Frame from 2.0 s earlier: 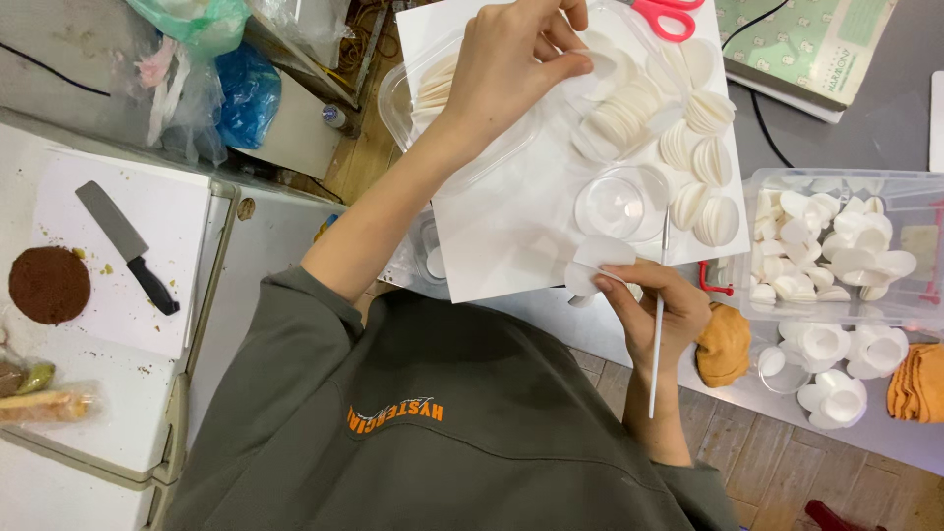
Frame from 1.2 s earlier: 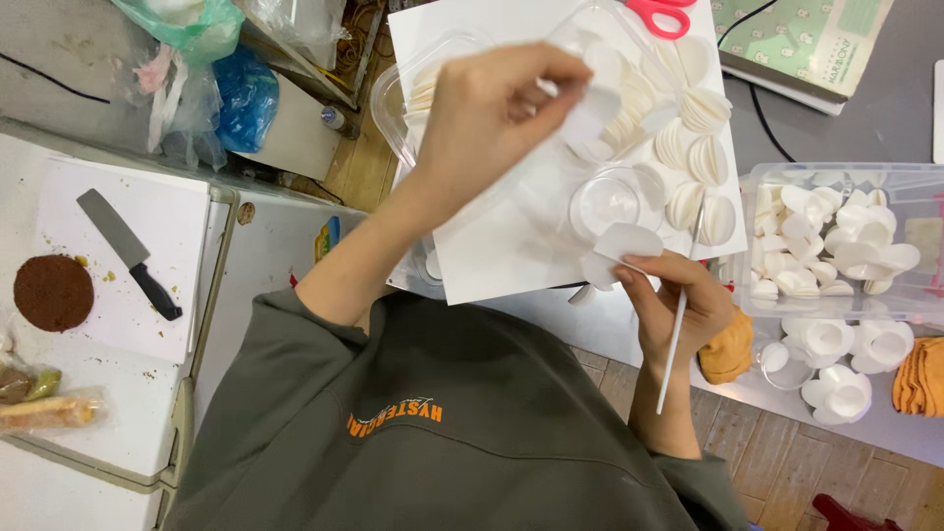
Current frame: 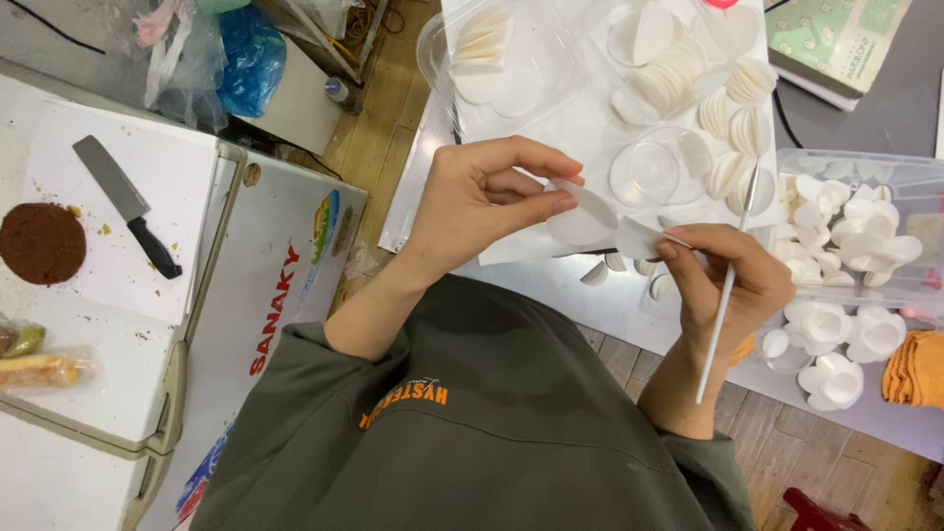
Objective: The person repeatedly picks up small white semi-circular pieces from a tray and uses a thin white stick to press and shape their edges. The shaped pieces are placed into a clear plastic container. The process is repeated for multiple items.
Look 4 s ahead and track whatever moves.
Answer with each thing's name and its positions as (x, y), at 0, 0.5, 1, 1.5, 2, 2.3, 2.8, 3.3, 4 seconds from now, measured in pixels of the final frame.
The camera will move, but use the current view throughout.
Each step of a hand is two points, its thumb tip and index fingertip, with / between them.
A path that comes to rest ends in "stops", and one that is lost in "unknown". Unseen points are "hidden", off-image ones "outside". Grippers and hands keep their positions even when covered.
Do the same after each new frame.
thin white brush: (727, 286) (697, 277) (679, 267) (685, 270) (696, 263) (709, 279) (704, 318) (670, 315) (694, 144)
white semicircular wafer piece: (643, 239) (609, 247) (600, 238) (623, 287) (641, 248) (632, 250) (599, 256) (587, 262) (459, 253)
white semicircular wafer piece: (581, 212) (600, 236) (594, 234) hidden hidden hidden hidden hidden hidden
left hand: (564, 202)/(573, 169) (588, 227)/(598, 196) (604, 238)/(631, 193) (586, 260)/(616, 242) (605, 299)/(623, 283) (602, 293)/(617, 251) (573, 291)/(575, 230) (556, 290)/(568, 253) (436, 270)/(449, 245)
right hand: (661, 236)/(679, 235) (619, 254)/(655, 237) (614, 252)/(631, 245) (679, 282)/(658, 277) (671, 284)/(666, 234) (649, 264)/(670, 254) (598, 289)/(645, 289) (629, 321)/(645, 274) (634, 148)/(659, 161)

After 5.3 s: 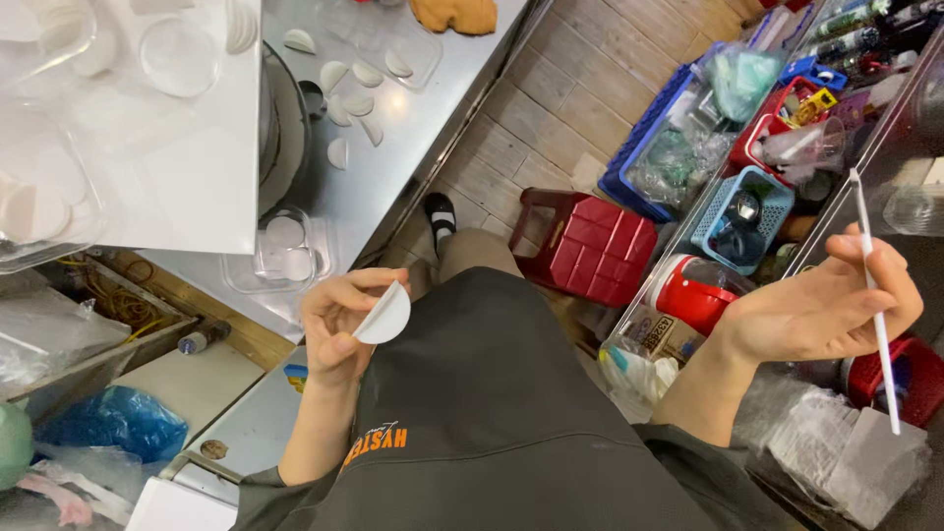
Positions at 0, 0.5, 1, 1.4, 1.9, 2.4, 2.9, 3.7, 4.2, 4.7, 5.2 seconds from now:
thin white brush: (875, 302) (770, 246) (714, 317) (776, 370) (768, 422) (787, 412) (780, 405) (764, 227) (692, 209) (743, 264) (753, 281)
white semicircular wafer piece: (385, 316) (369, 327) (511, 311) (568, 305) (615, 334) (610, 322) (597, 328) (500, 255) (542, 200) (577, 222) (586, 205)
left hand: (351, 342)/(374, 305) (345, 353)/(361, 312) (478, 321)/(512, 297) (528, 300)/(572, 283) (570, 323)/(611, 319) (560, 309)/(606, 308) (553, 327)/(597, 307) (473, 273)/(478, 197) (528, 233)/(537, 146) (554, 239)/(608, 177) (553, 211)/(609, 154)
right hand: (888, 310)/(867, 266) (781, 258)/(771, 209) (687, 333)/(663, 297) (758, 389)/(707, 339) (749, 439)/(715, 374) (747, 409)/(726, 348) (808, 455)/(787, 382) (674, 202)/(668, 197) (622, 188)/(637, 185) (675, 243)/(654, 216) (660, 258)/(644, 240)

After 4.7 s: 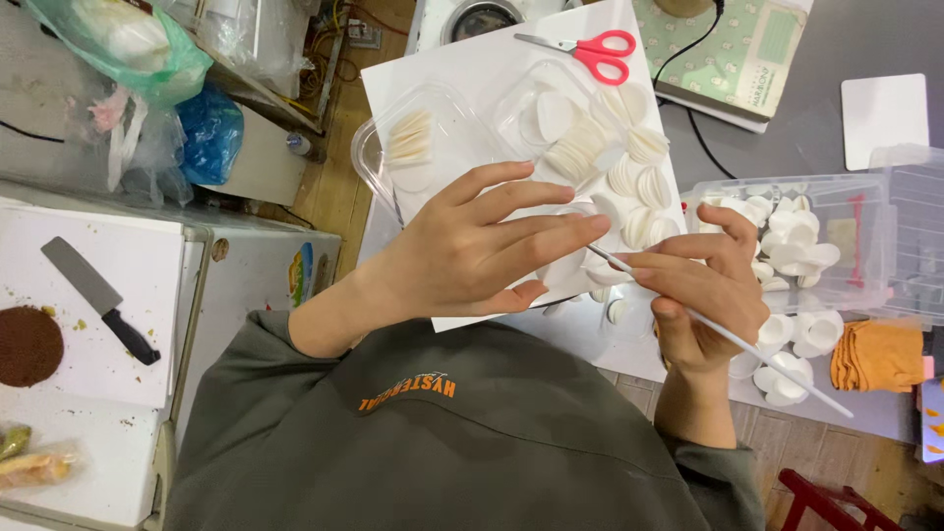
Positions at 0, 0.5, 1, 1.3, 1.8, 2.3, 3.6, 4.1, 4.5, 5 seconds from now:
thin white brush: (718, 329) (728, 344) (638, 323) (649, 318) (667, 319) (669, 321) (693, 333) (699, 333) (703, 337) (712, 371)
white semicircular wafer piece: (565, 268) (575, 254) (592, 345) (596, 313) (610, 298) (615, 296) (608, 303) (613, 304) (619, 301) (620, 324)
white semicircular wafer piece: hidden hidden hidden hidden hidden hidden (601, 294) (605, 297) (612, 296) (609, 325)
left hand: (543, 279)/(597, 233) (544, 253)/(599, 213) (571, 363)/(584, 304) (551, 339)/(568, 267) (522, 185)/(518, 167) (625, 122)/(614, 104) (587, 294)/(566, 289) (591, 294)/(569, 291) (604, 295)/(579, 292) (609, 313)/(616, 283)
right hand: (655, 302)/(640, 270) (641, 313)/(629, 289) (614, 364)/(609, 330) (605, 318)/(613, 311) (617, 307)/(631, 302) (620, 305)/(636, 299) (614, 309)/(666, 336) (616, 309)/(669, 339) (614, 297)/(664, 337) (621, 328)/(667, 363)

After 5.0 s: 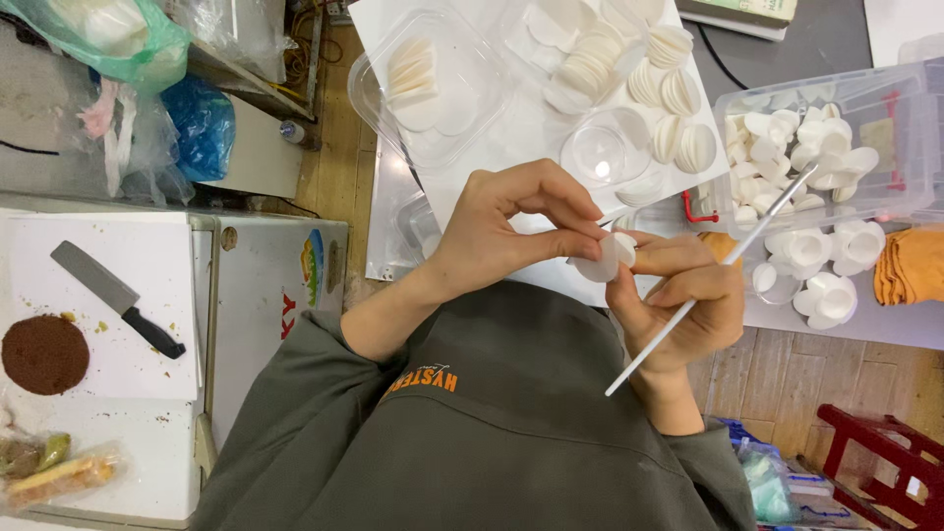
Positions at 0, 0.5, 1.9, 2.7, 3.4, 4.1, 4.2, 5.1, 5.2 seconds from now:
thin white brush: (712, 280) (707, 272) (648, 291) (628, 281) (609, 282) (610, 262) (593, 253) (644, 272) (649, 271)
white semicircular wafer piece: (606, 255) (603, 252) (508, 243) stops
white semicircular wafer piece: hidden hidden hidden hidden hidden hidden (526, 231) (583, 241) (587, 240)
left hand: (592, 246)/(591, 212) (600, 257)/(582, 205) (408, 154)/(387, 137) (382, 121)/(365, 116) (392, 126)/(393, 121) (453, 169)/(445, 156) (508, 223)/(505, 211) (536, 83)/(537, 64) (543, 80)/(532, 73)
right hand: (609, 260)/(664, 284) (621, 265)/(675, 270) (576, 297)/(601, 280) (580, 274)/(591, 267) (560, 276)/(569, 271) (551, 261)/(574, 230) (545, 254)/(561, 217) (600, 251)/(604, 234) (604, 252)/(609, 236)

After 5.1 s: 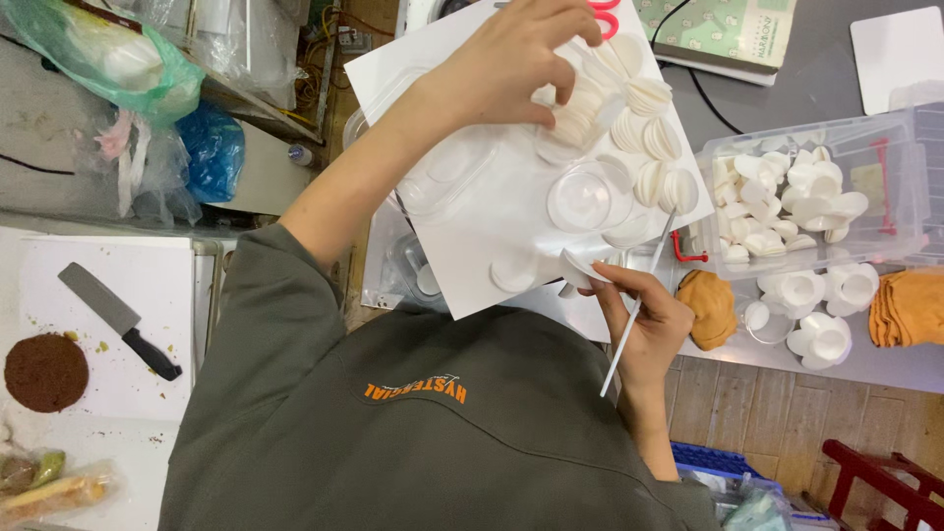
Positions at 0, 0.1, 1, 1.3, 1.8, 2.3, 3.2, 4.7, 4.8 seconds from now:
thin white brush: (639, 302) (644, 302) (652, 308) (673, 301) (684, 274) (676, 282) (696, 304) (682, 286) (686, 292)
white semicircular wafer piece: (581, 270) (585, 269) (598, 269) (613, 265) (626, 240) (629, 248) (653, 248) (630, 288) (634, 293)
white semicircular wafer piece: hidden hidden hidden (562, 110) (594, 231) (615, 233) (601, 233) (624, 285) (627, 289)
left hand: (540, 121)/(541, 104) (547, 118)/(537, 112) (543, 124)/(530, 108) (543, 88)/(543, 71) (583, 209)/(606, 208) (599, 234)/(618, 216) (588, 224)/(593, 192) (599, 308)/(644, 260) (603, 315)/(654, 266)
right hand: (598, 281)/(601, 264) (601, 281)/(606, 266) (614, 281)/(619, 267) (627, 272)/(641, 263) (643, 245)/(656, 231) (631, 255)/(646, 236) (662, 249)/(673, 239) (667, 317)/(655, 287) (669, 320)/(661, 296)

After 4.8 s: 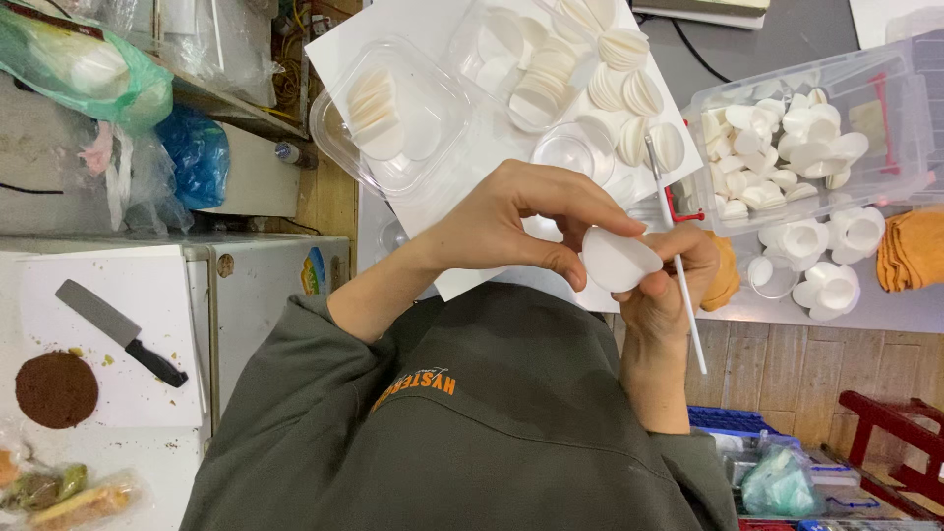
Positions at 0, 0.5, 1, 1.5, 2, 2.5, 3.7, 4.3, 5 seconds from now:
thin white brush: (676, 254) (684, 257) (684, 265) (686, 269) (674, 259) (663, 263) (701, 317) (663, 194) (741, 271)
white semicircular wafer piece: (619, 261) (621, 251) (622, 263) (618, 253) (609, 236) (621, 301) (588, 261) (455, 222) (520, 231)
left hand: (587, 288)/(633, 231) (589, 262)/(620, 220) (593, 274)/(622, 237) (599, 258)/(624, 222) (616, 232)/(641, 187) (586, 280)/(614, 261) (555, 292)/(575, 233) (426, 239)/(449, 206) (484, 240)/(508, 219)
right hand: (660, 285)/(652, 260) (653, 268)/(656, 259) (647, 282)/(647, 260) (634, 252)/(641, 241) (641, 273)/(641, 248) (678, 299)/(651, 294) (585, 297)/(622, 282) (612, 166)/(617, 173) (808, 301)/(774, 253)

